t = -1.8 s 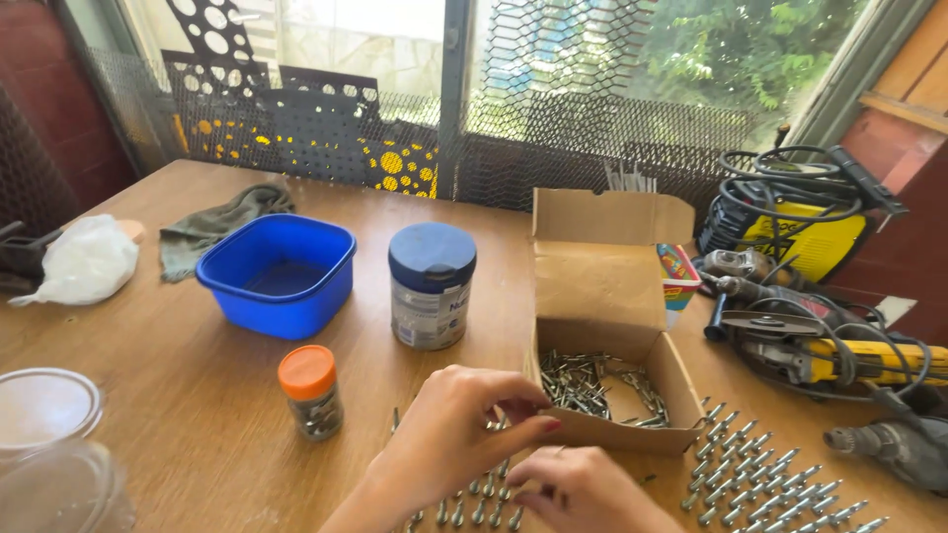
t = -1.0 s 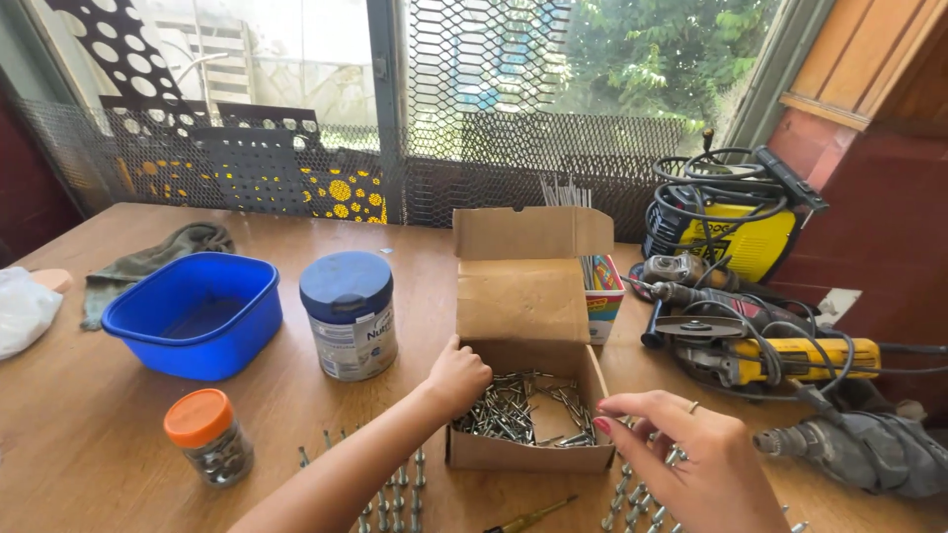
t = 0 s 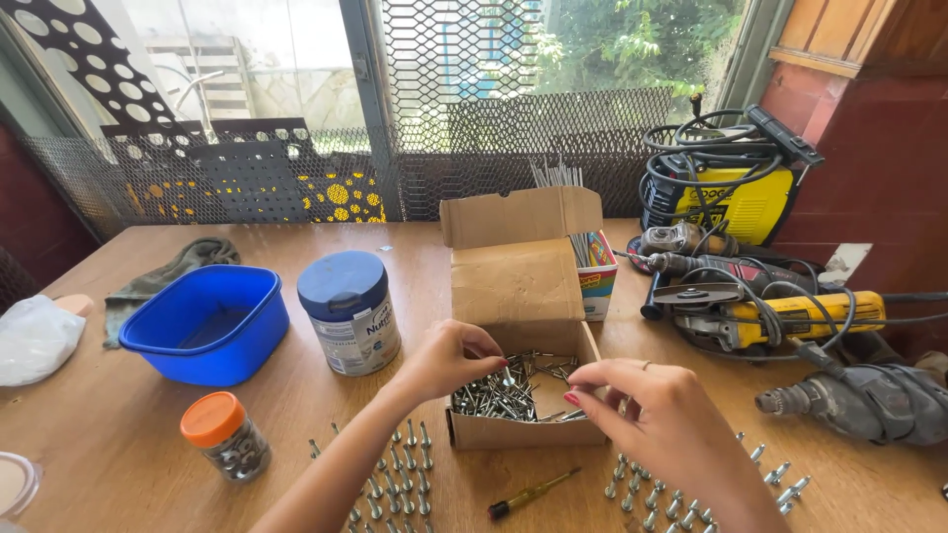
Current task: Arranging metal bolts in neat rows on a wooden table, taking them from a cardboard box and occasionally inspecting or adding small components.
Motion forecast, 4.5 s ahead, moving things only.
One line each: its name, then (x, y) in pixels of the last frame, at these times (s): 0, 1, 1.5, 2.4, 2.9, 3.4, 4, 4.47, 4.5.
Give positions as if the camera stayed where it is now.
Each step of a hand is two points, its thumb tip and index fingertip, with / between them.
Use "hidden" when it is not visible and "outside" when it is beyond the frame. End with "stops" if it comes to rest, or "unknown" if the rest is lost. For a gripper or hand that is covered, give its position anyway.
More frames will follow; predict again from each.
silver bolt: (511, 358) (557, 399) (761, 440) outside hidden hidden hidden hidden hidden
left hand: (506, 363)/(503, 365) (541, 406)/(539, 402) (525, 402)/(512, 394) (509, 387)/(505, 387) (496, 363)/(484, 370) (486, 361)/(493, 367) (486, 359)/(487, 368) (522, 390)/(524, 383) (525, 394)/(528, 386)
right hand: (576, 401)/(571, 393) (568, 401)/(558, 382) (761, 443)/(765, 441) outside (825, 463)/(817, 456) (681, 393)/(687, 382) (681, 401)/(688, 392) (591, 392)/(589, 370) (584, 392)/(584, 369)

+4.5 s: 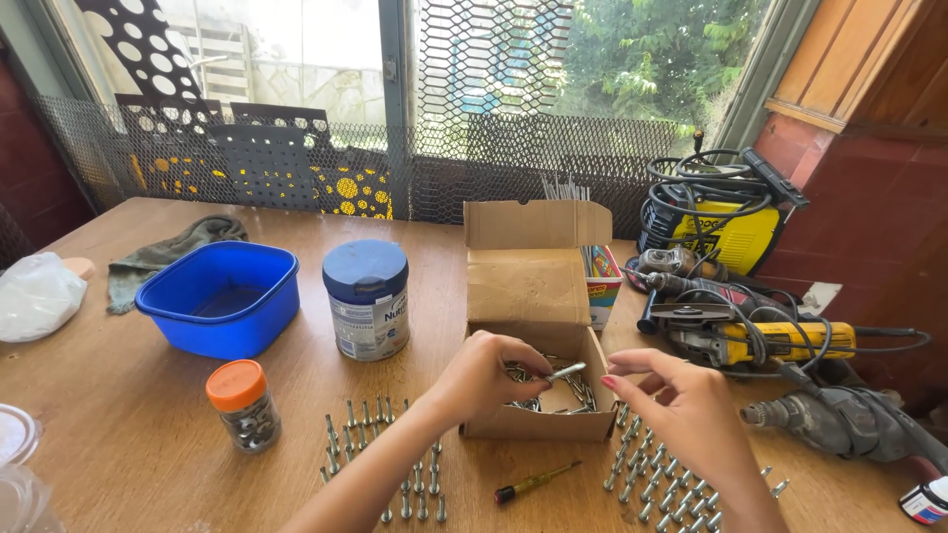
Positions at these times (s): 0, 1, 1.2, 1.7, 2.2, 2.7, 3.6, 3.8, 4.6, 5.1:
silver bolt: (566, 372) (626, 369) (672, 367) (819, 504) outside outside hidden hidden hidden hidden
silver bolt: hidden hidden hidden hidden hidden hidden (567, 415) (582, 410) outside outside
left hand: (545, 386)/(549, 378) (478, 359)/(483, 364) (486, 361)/(484, 365) (483, 363)/(482, 369) (471, 360)/(478, 371) (471, 361)/(477, 371) (578, 418)/(582, 414) (588, 397)/(580, 388) (470, 370)/(475, 377) (472, 369)/(474, 378)
right hand: (607, 385)/(606, 365) (641, 380)/(637, 363) (688, 378)/(684, 364) (836, 517)/(825, 505) outside outside (582, 439)/(580, 417) (591, 433)/(588, 418) outside outside

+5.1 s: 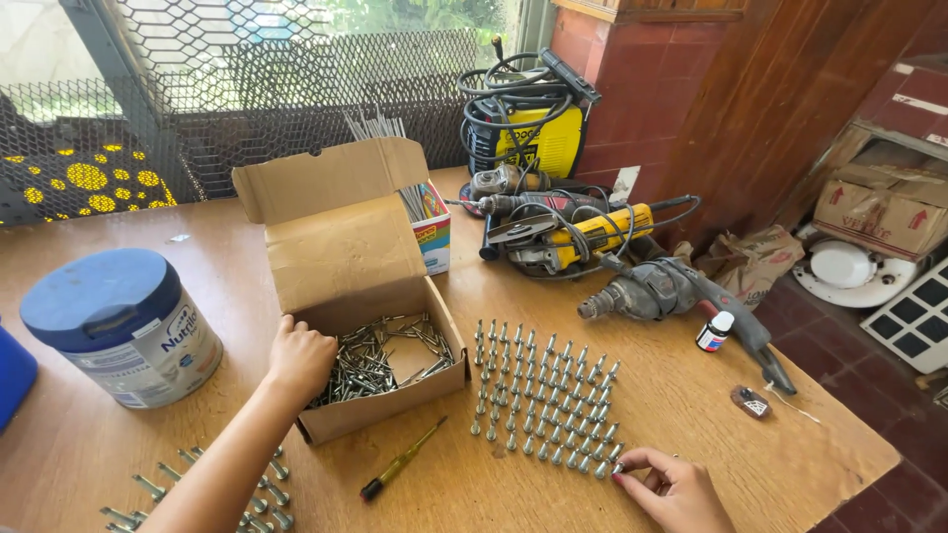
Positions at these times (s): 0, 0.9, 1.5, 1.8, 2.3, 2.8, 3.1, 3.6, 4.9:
silver bolt: hidden (378, 403) (477, 404) (612, 356) (630, 370) (626, 373) (627, 374) hidden hidden
left hand: (312, 359)/(319, 367) (350, 409)/(359, 395) (389, 403)/(401, 377) (302, 357)/(315, 356) (298, 352)/(313, 357) (321, 350)/(325, 362) (310, 348)/(323, 356) (333, 386)/(344, 380) (329, 361)/(334, 361)
right hand: (619, 480)/(618, 473) (475, 442)/(466, 417) (481, 416)/(477, 402) (610, 370)/(611, 363) (626, 378)/(625, 375) (624, 380)/(624, 376) (629, 375)/(632, 367) (605, 353)/(603, 340) (536, 441)/(519, 416)

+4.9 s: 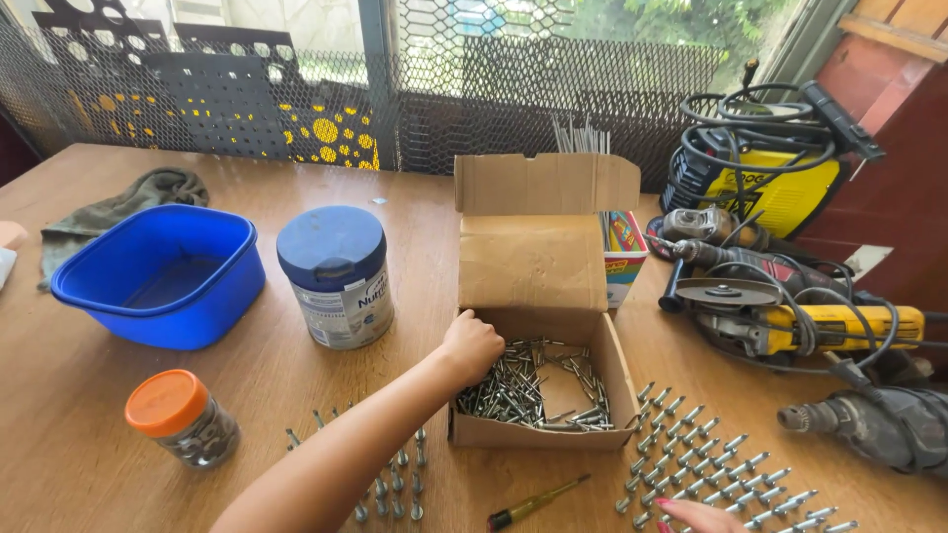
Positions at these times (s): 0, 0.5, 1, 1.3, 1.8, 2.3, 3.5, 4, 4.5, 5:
silver bolt: hidden hidden hidden (533, 369) (639, 503) (614, 520) hidden hidden hidden outside
left hand: (478, 362)/(483, 363) (484, 359)/(486, 363) (482, 370)/(482, 364) (533, 378)/(528, 362) (653, 497)/(649, 476) (594, 463)/(606, 433) (278, 470)/(290, 403) (291, 465)/(302, 416) (304, 484)/(304, 436) (354, 464)/(345, 423)
right hand: outside/(653, 498) outside/(655, 509) outside/(649, 496) (647, 521)/(645, 496) (649, 527)/(646, 501) outside/(608, 518) unknown

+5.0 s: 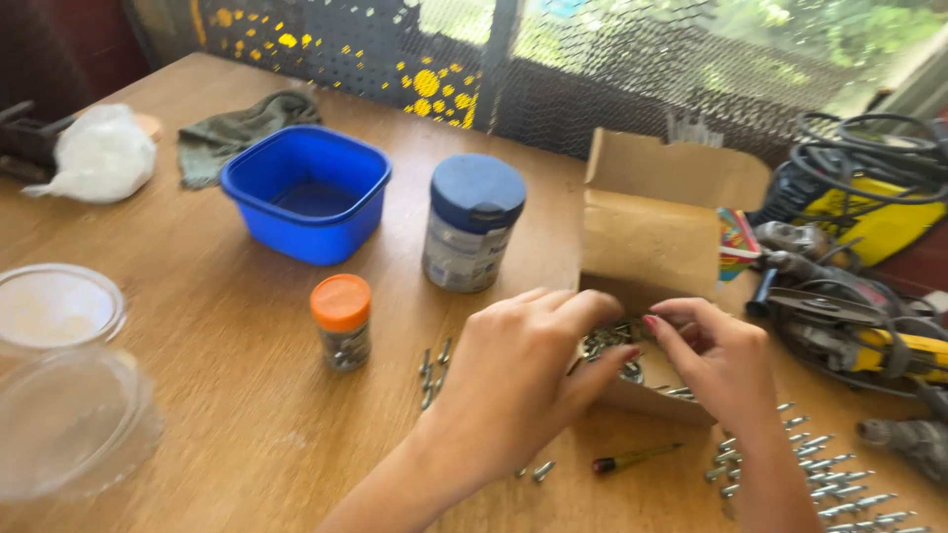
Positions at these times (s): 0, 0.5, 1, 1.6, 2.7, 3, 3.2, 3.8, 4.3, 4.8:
silver bolt: hidden hidden hidden hidden (645, 334) (652, 341) (653, 341) (525, 463) (488, 486) hidden
left hand: (636, 354)/(612, 323) (629, 347)/(613, 327) (627, 343)/(611, 327) (633, 351)/(620, 324) (646, 365)/(638, 342) (645, 350)/(649, 336) (643, 345)/(650, 327) (671, 374)/(672, 307) (683, 385)/(683, 333) (680, 376)/(682, 331)
right hand: (651, 326)/(653, 314) (599, 331)/(599, 315) (591, 333)/(581, 334) (571, 342)/(569, 326) (668, 327)/(673, 322) (667, 358)/(675, 337) (669, 359)/(677, 341) (543, 464)/(535, 451) (494, 489)/(492, 478) (555, 417)/(563, 416)

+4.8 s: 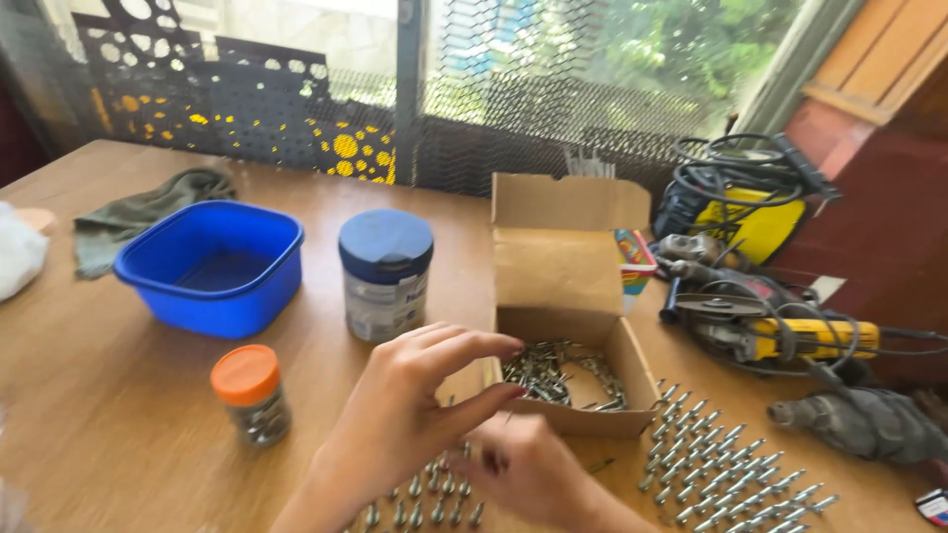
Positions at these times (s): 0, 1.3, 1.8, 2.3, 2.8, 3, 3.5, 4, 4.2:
silver bolt: hidden hidden hidden hidden (524, 332) (516, 355) (595, 438) (856, 508) (835, 515)
left hand: (518, 396)/(517, 354) (526, 398)/(526, 374) (528, 405)/(528, 377) (524, 406)/(523, 380) (506, 380)/(498, 343) (512, 395)/(497, 360) (512, 437)/(510, 422) (517, 417)/(508, 411) (540, 398)/(539, 393)
right hand: (451, 455)/(461, 452) (519, 381)/(520, 388) (512, 375)/(510, 387) (505, 374)/(505, 358) (523, 337)/(525, 326) (527, 352)/(517, 348) (609, 447)/(605, 435) (880, 512)/(873, 494) (846, 522)/(837, 508)

